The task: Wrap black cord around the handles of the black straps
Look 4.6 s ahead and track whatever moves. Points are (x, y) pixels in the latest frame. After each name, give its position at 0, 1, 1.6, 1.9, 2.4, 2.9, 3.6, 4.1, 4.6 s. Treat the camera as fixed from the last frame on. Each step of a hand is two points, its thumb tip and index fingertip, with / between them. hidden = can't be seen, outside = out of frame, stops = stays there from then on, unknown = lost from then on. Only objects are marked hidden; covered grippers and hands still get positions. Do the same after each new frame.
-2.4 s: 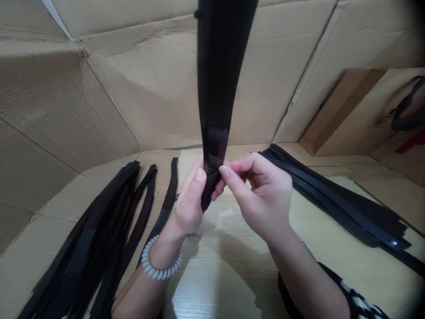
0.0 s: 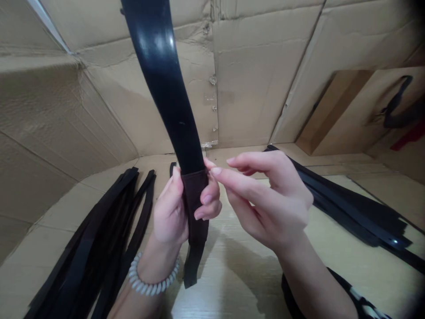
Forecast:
black strap with dark fabric sleeve: (189, 151) (184, 150) (186, 153) (189, 159) (185, 157) (192, 157) (186, 171) (189, 165) (192, 162)
metal tweezers: hidden (268, 222) (268, 222) (268, 222) (268, 222) (267, 221) (317, 159) (318, 174) (310, 179)
black-handled thread snips: hidden (311, 256) (311, 256) (303, 239) (305, 231) hidden hidden hidden hidden
left hand: (180, 162)/(214, 168) (174, 158)/(209, 168) (181, 158)/(209, 164) (165, 161)/(213, 171) (168, 160)/(208, 170) (175, 160)/(216, 172) (184, 171)/(210, 180) (185, 165)/(214, 170) (182, 164)/(221, 169)
right hand: (225, 180)/(212, 179) (264, 182)/(258, 180) (303, 244)/(314, 250) (312, 244)/(307, 247) (298, 228)/(302, 219) (277, 229)/(265, 221) (299, 160)/(296, 152) (295, 169)/(304, 161) unknown

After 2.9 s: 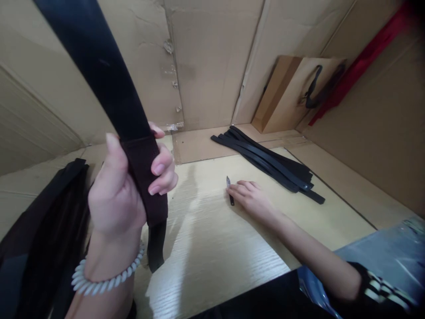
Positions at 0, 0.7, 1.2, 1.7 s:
black strap with dark fabric sleeve: (131, 120) (121, 133) (123, 125) (128, 123)
metal tweezers: (230, 191) (255, 120) (245, 116) (239, 121)
left hand: (110, 125)/(163, 136) (124, 138)/(147, 136) (123, 130)/(150, 124) (119, 129)/(159, 124)
right hand: (237, 195)/(228, 191) (243, 123)/(240, 115) (230, 118)/(232, 103) unknown

